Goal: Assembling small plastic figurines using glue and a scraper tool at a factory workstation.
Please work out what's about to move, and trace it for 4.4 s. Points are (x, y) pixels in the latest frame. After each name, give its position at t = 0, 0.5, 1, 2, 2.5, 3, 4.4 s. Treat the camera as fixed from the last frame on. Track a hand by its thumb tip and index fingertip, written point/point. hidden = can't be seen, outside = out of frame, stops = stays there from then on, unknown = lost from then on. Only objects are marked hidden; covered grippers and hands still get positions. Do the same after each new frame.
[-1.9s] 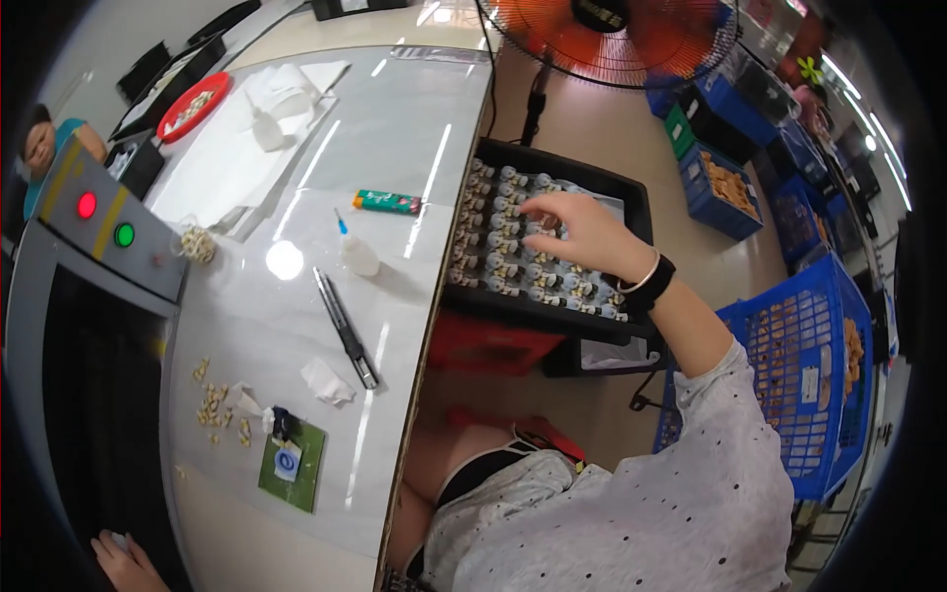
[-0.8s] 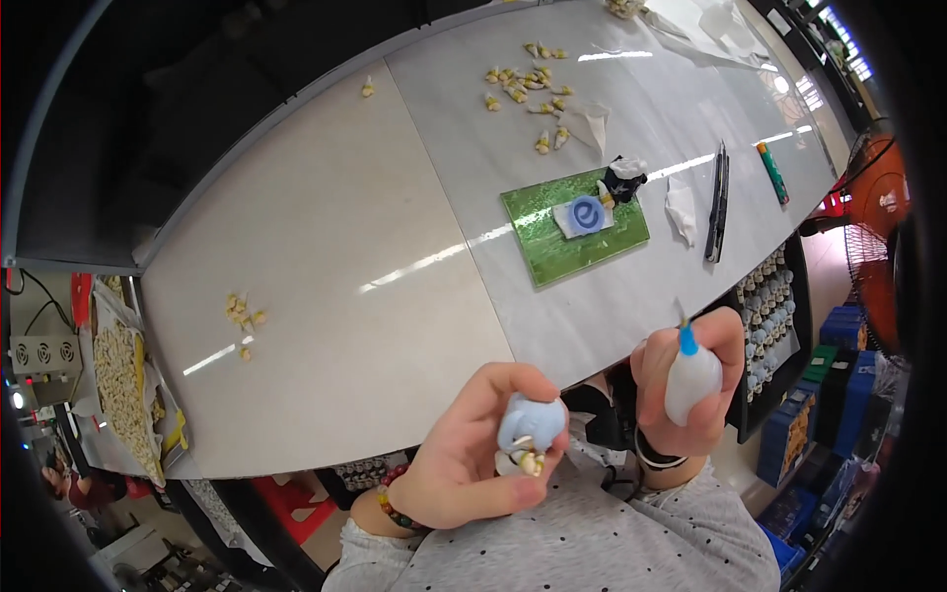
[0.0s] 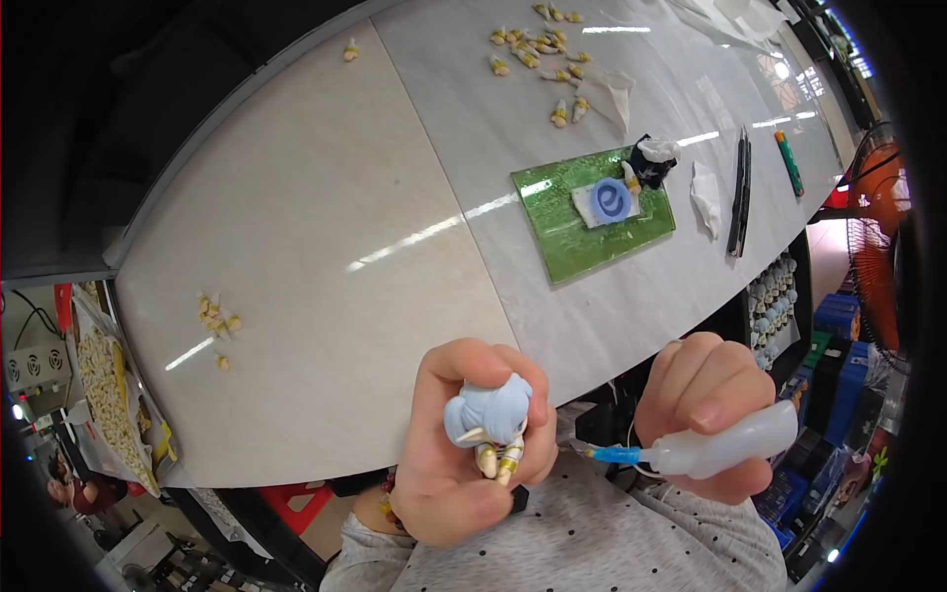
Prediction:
white glue bottle with blue nozzle: (716, 444) (711, 446) (709, 441) (715, 434) (706, 433) (702, 429) (798, 169)
blue-haired plastic figurine: (490, 425) (491, 426) (498, 435) (507, 462) (506, 460) (505, 457) (494, 490)
left hand: (510, 494)/(489, 364) (532, 521)/(484, 367) (556, 508)/(502, 387) (568, 509)/(525, 429) (566, 497)/(523, 427) (563, 490)/(528, 425) (527, 574)/(524, 442)
right hand: (750, 506)/(694, 423) (748, 503)/(688, 422) (752, 496)/(682, 422) (773, 473)/(704, 429) (766, 467)/(694, 426) (768, 463)/(695, 424) (803, 172)/(813, 161)

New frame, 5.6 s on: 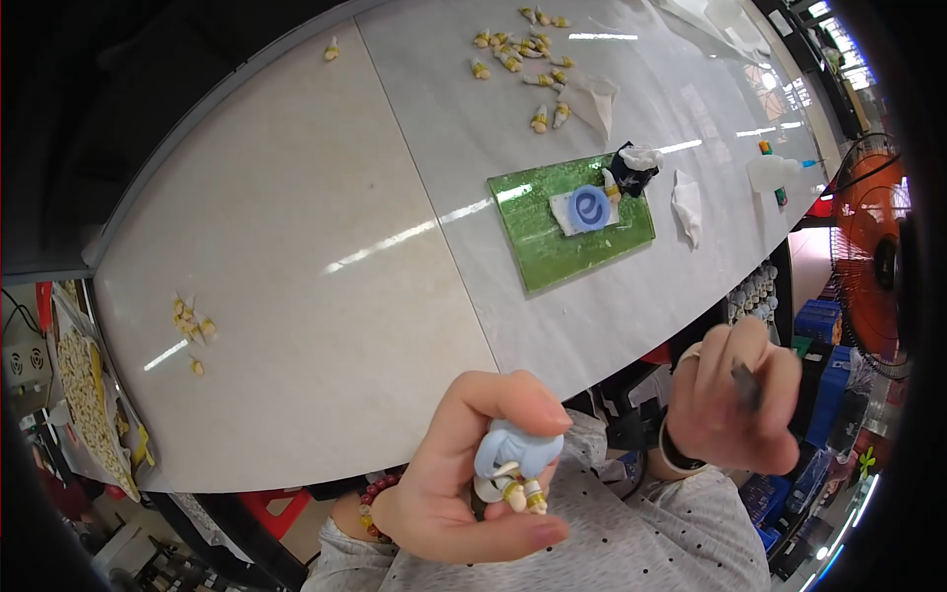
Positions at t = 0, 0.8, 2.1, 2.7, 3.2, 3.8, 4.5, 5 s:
black and silver utility knife: (746, 385) (690, 423) (688, 443) (664, 460) (742, 200) (726, 198) stops
blue-haired plastic figurine: (516, 463) (534, 463) (536, 467) (521, 479) (531, 454) (617, 465) (830, 332) (756, 356)
left hand: (554, 532)/(546, 421) (574, 525)/(587, 421) (570, 515)/(577, 409) (567, 567)/(538, 420) (533, 531)/(540, 388) (588, 571)/(572, 432) (119, 52)/(132, 37) unknown
right hand: (781, 469)/(765, 407) (607, 465)/(641, 457) (628, 467)/(645, 460) (653, 472)/(642, 460) (749, 188)/(748, 150) (600, 489)/(611, 436) (821, 338)/(827, 326) (758, 362)/(758, 359)

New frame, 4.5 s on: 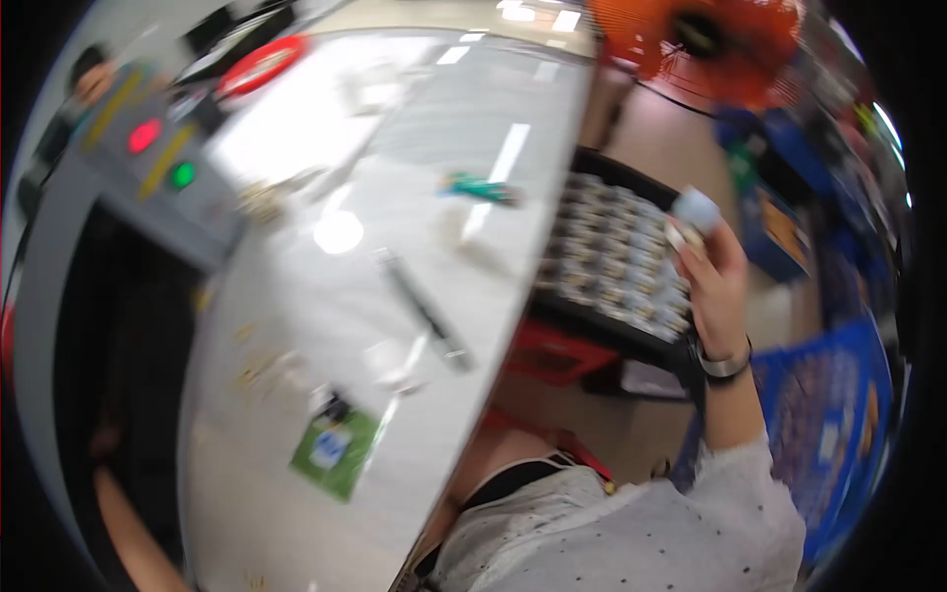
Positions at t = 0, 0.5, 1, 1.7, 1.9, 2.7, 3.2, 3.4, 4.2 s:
white glue bottle with blue nozzle: (454, 226) (454, 226) (454, 226) (394, 492) (362, 506) (371, 558) (397, 529) (485, 309) (438, 250)
blue-haired plastic figurine: (690, 219) (699, 263) hidden hidden hidden hidden hidden hidden hidden
blue-haired plastic figurine: hidden hidden hidden (344, 564) (332, 560) (336, 552) (325, 557) (321, 561) (333, 574)
right hand: (680, 243)/(683, 215) (705, 264)/(703, 262) (687, 241)/(690, 225) (412, 509)/(405, 454) (384, 514)/(374, 470) outside/(378, 541) (468, 568)/(412, 503) (504, 288)/(508, 226) (441, 301)/(413, 269)

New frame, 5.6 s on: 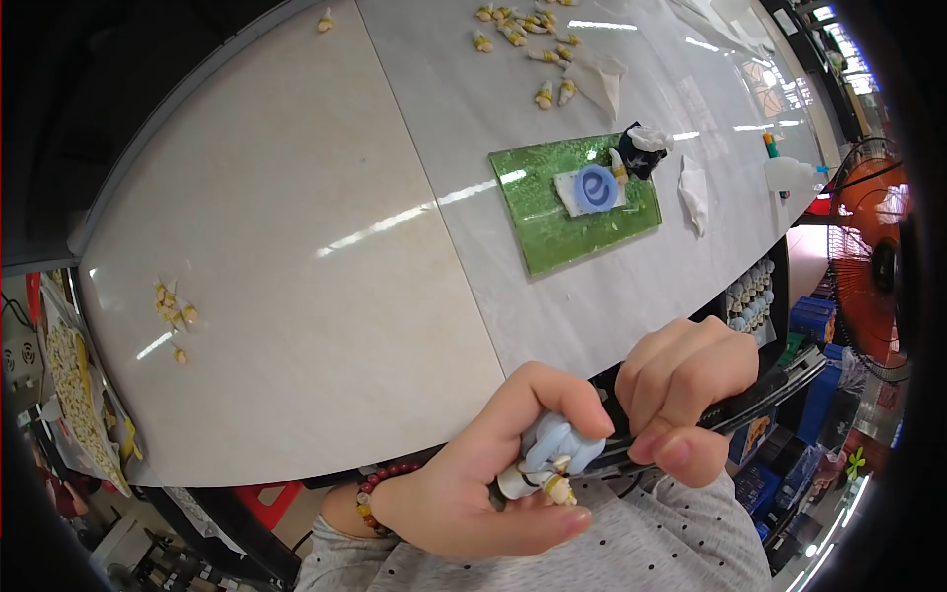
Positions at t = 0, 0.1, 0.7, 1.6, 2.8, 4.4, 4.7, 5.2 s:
black and silver utility knife: (718, 414) (722, 414) (714, 422) (723, 438) (720, 441) (726, 440) (721, 437) (710, 436)
blue-haired plastic figurine: (553, 457) (557, 457) (557, 451) (567, 452) (583, 461) (572, 457) stops
left hand: (578, 516)/(597, 422) (583, 514)/(602, 419) (585, 510)/(600, 414) (591, 513)/(617, 425) (600, 524)/(632, 433) (592, 521)/(622, 427) (595, 516)/(622, 424) (588, 512)/(615, 418)
right hand: (641, 449)/(670, 442) (641, 451)/(673, 441) (653, 458)/(668, 449) (667, 455)/(670, 455) (682, 458)/(674, 457) (663, 465)/(667, 460) (670, 456)/(666, 454) (670, 451)/(667, 448)

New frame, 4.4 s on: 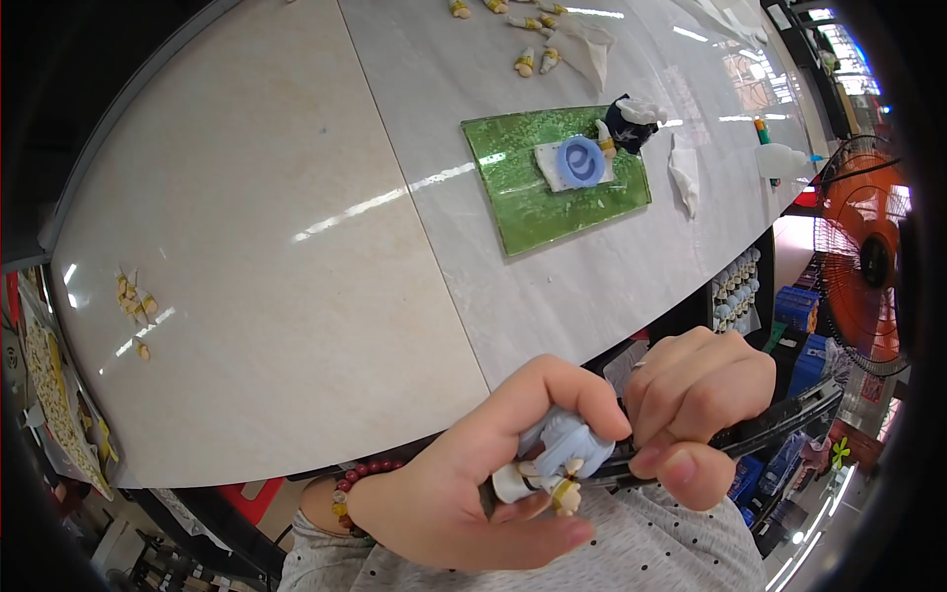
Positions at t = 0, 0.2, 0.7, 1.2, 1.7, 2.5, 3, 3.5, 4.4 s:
white glue bottle with blue nozzle: (780, 161) (780, 161) (780, 161) (780, 161) (780, 161) (780, 161) (780, 161) (780, 161) (744, 349)
black and silver utility knife: (728, 441) (722, 436) (709, 435) (805, 326) (725, 164) stops
blue-haired plastic figurine: (558, 459) (556, 455) (551, 456) (534, 439) (534, 471) (791, 327) (737, 301) (740, 333) hidden
left hand: (582, 526)/(613, 425) (584, 521)/(613, 422) (577, 517)/(606, 416) (519, 510)/(555, 377) (527, 557)/(555, 412) outside unknown
right hand: (660, 469)/(662, 460) (667, 458)/(660, 454) (665, 451)/(662, 448) (795, 257)/(789, 255) (720, 317)/(750, 270) (792, 352)/(781, 312) (738, 303)/(741, 299) (737, 344)/(741, 340) (711, 384)/(665, 304)

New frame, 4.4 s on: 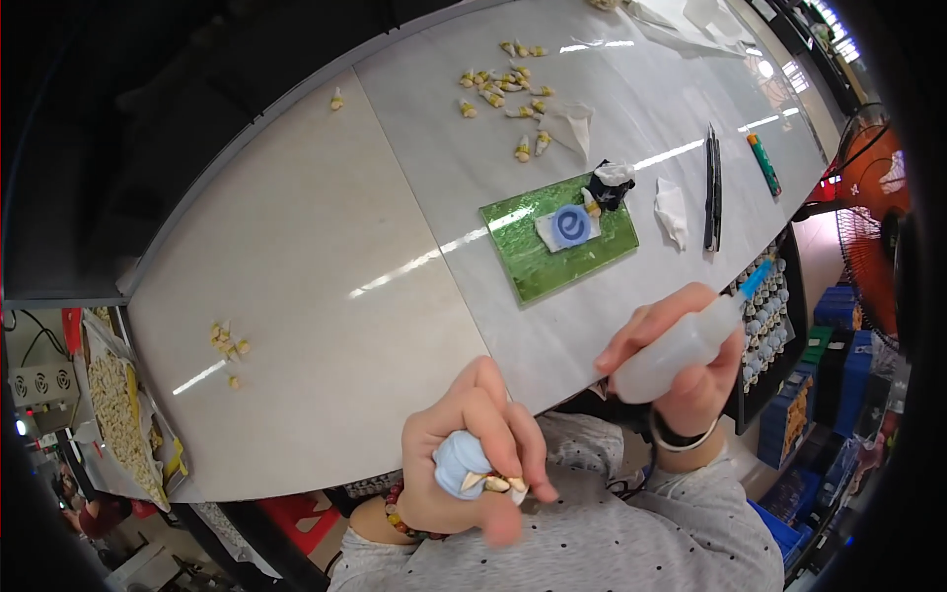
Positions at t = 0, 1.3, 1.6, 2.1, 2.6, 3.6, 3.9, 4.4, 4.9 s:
white glue bottle with blue nozzle: (679, 349) (704, 412) (715, 403) (700, 415) (707, 408) (662, 440) (661, 445) (784, 199) (765, 159)
blue-haired plastic figurine: (473, 468) (483, 412) (493, 418) (494, 439) (492, 449) (494, 436) (496, 437) (484, 469) (486, 429)
left hand: (514, 531)/(497, 437) (526, 474)/(482, 351) (504, 489)/(494, 358) (541, 502)/(505, 386) (545, 500)/(514, 404) (538, 496)/(510, 391) (542, 493)/(509, 390) (527, 532)/(507, 422) (506, 500)/(501, 374)
right hand: (677, 383)/(641, 326) (727, 475)/(690, 367) (765, 458)/(698, 374) (747, 464)/(685, 404) (763, 436)/(693, 399) (705, 489)/(651, 425) (694, 497)/(644, 434) (795, 201)/(804, 177) (708, 186)/(723, 154)

